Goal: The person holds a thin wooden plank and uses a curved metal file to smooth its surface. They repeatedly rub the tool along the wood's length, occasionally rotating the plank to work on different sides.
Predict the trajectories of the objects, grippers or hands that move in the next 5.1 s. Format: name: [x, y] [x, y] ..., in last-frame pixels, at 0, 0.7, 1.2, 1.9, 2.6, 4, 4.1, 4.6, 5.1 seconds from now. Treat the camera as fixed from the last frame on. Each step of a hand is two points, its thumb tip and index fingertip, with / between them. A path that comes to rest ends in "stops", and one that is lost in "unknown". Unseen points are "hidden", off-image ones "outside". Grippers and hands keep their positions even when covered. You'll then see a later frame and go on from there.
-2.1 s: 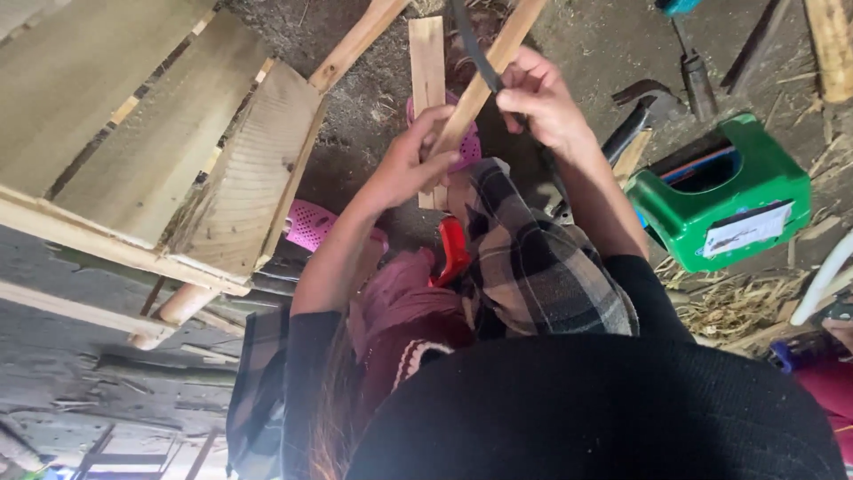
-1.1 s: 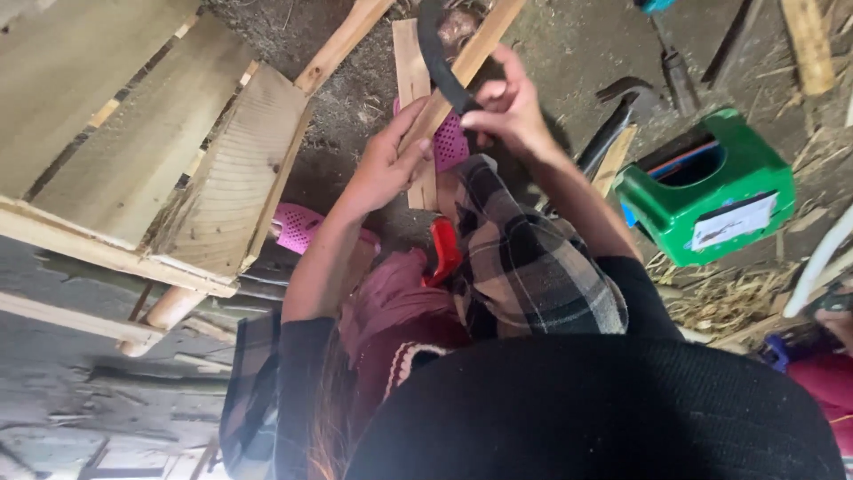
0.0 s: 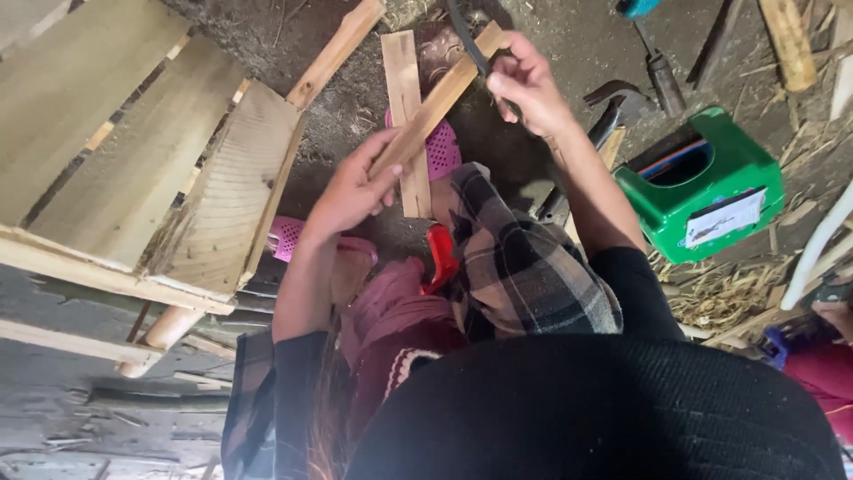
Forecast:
thin wooden plank: [435, 107] [337, 74] [390, 81] [380, 158] [458, 75] [455, 68] [454, 66] [456, 76] [451, 75]
curved metal blade: [477, 56] [512, 31] [550, 88] stops
reddish-brown sandpaper piece: [443, 51] [443, 51] [443, 51] [492, 92] [516, 42] [466, 105] [471, 83] [497, 25] [479, 56]
left hand: [399, 169]/[408, 132] [372, 77]/[387, 78] [415, 131]/[407, 107] [402, 201]/[391, 171] [456, 135]/[452, 107] [435, 135]/[438, 119] [438, 133]/[443, 124] [439, 138]/[443, 130] [438, 133]/[439, 131]
right hand: [484, 78]/[485, 51] [506, 62]/[528, 37] [432, 85]/[451, 18] [504, 67]/[511, 68] [523, 44]/[521, 31] [467, 117]/[446, 96] [483, 97]/[463, 57] [499, 44]/[487, 2] [489, 64]/[469, 21]

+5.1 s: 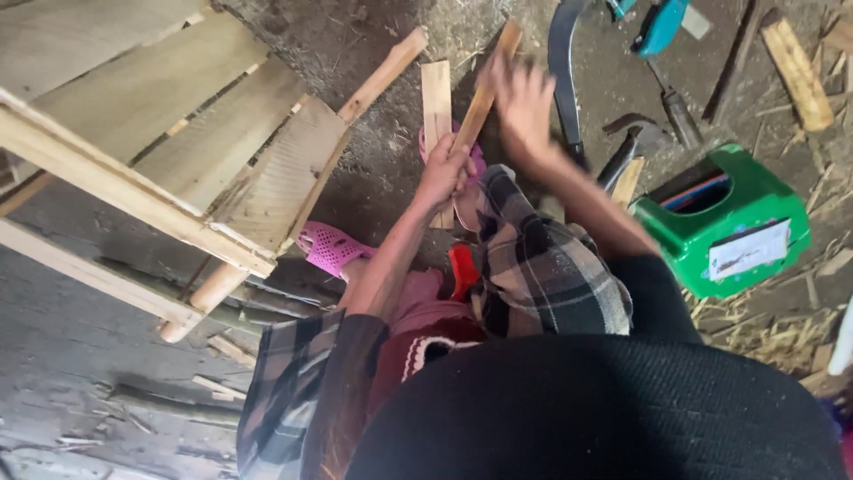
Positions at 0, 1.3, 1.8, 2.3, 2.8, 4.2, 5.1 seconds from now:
thin wooden plank: [482, 96] [489, 96] [492, 94] [490, 99] [495, 103] [494, 98] [445, 77]
reddish-brown sandpaper piece: [507, 72] [492, 89] [486, 112] [514, 51] [520, 53] [497, 113] [535, 79]
left hand: [467, 146]/[469, 145] [464, 142]/[467, 141] [467, 145]/[469, 142] [470, 147]/[471, 142] [474, 148]/[474, 141] [471, 149]/[471, 142] [493, 97]/[496, 90]
right hand: [517, 91]/[500, 52] [508, 104]/[489, 77] [499, 119]/[480, 99] [558, 93]/[546, 61] [527, 103]/[509, 58] [506, 139]/[488, 102] [539, 94]/[531, 85]

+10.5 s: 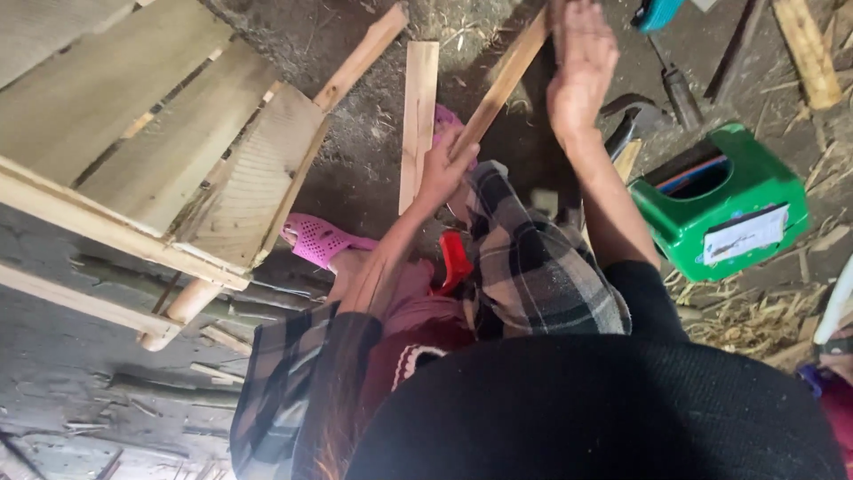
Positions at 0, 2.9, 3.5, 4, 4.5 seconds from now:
thin wooden plank: [500, 88] [506, 82] [504, 78] [515, 83] [519, 81]
reddish-brown sandpaper piece: [565, 16] [514, 69] [531, 45] [594, 2] [528, 58]
left hand: [476, 145]/[473, 131] [480, 126]/[482, 109] [477, 125]/[477, 105] [479, 134]/[480, 116] [481, 139]/[483, 119]
right hand: [579, 66]/[576, 9] [521, 83]/[507, 98] [541, 72]/[547, 76] [595, 46]/[573, 12] [556, 96]/[537, 83]

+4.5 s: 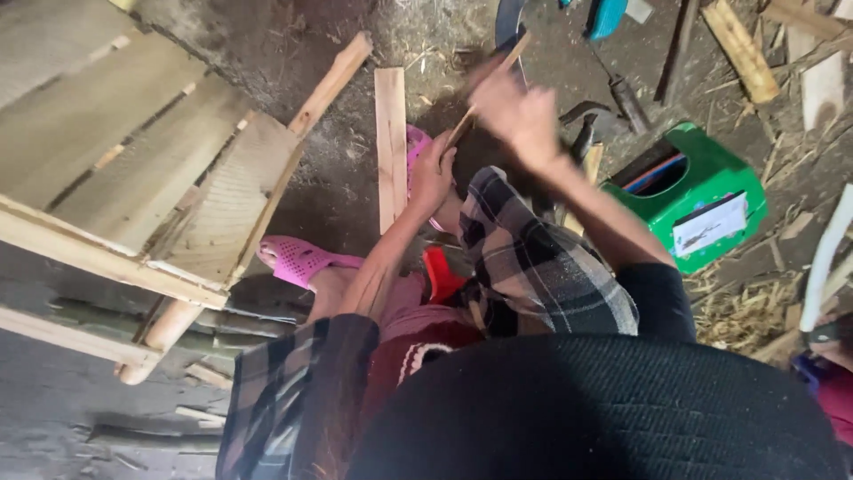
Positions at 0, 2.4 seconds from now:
reddish-brown sandpaper piece: [489, 75] [534, 50]
left hand: [453, 152]/[452, 134] [447, 142]/[448, 162]
right hand: [519, 107]/[499, 97] [554, 83]/[526, 47]

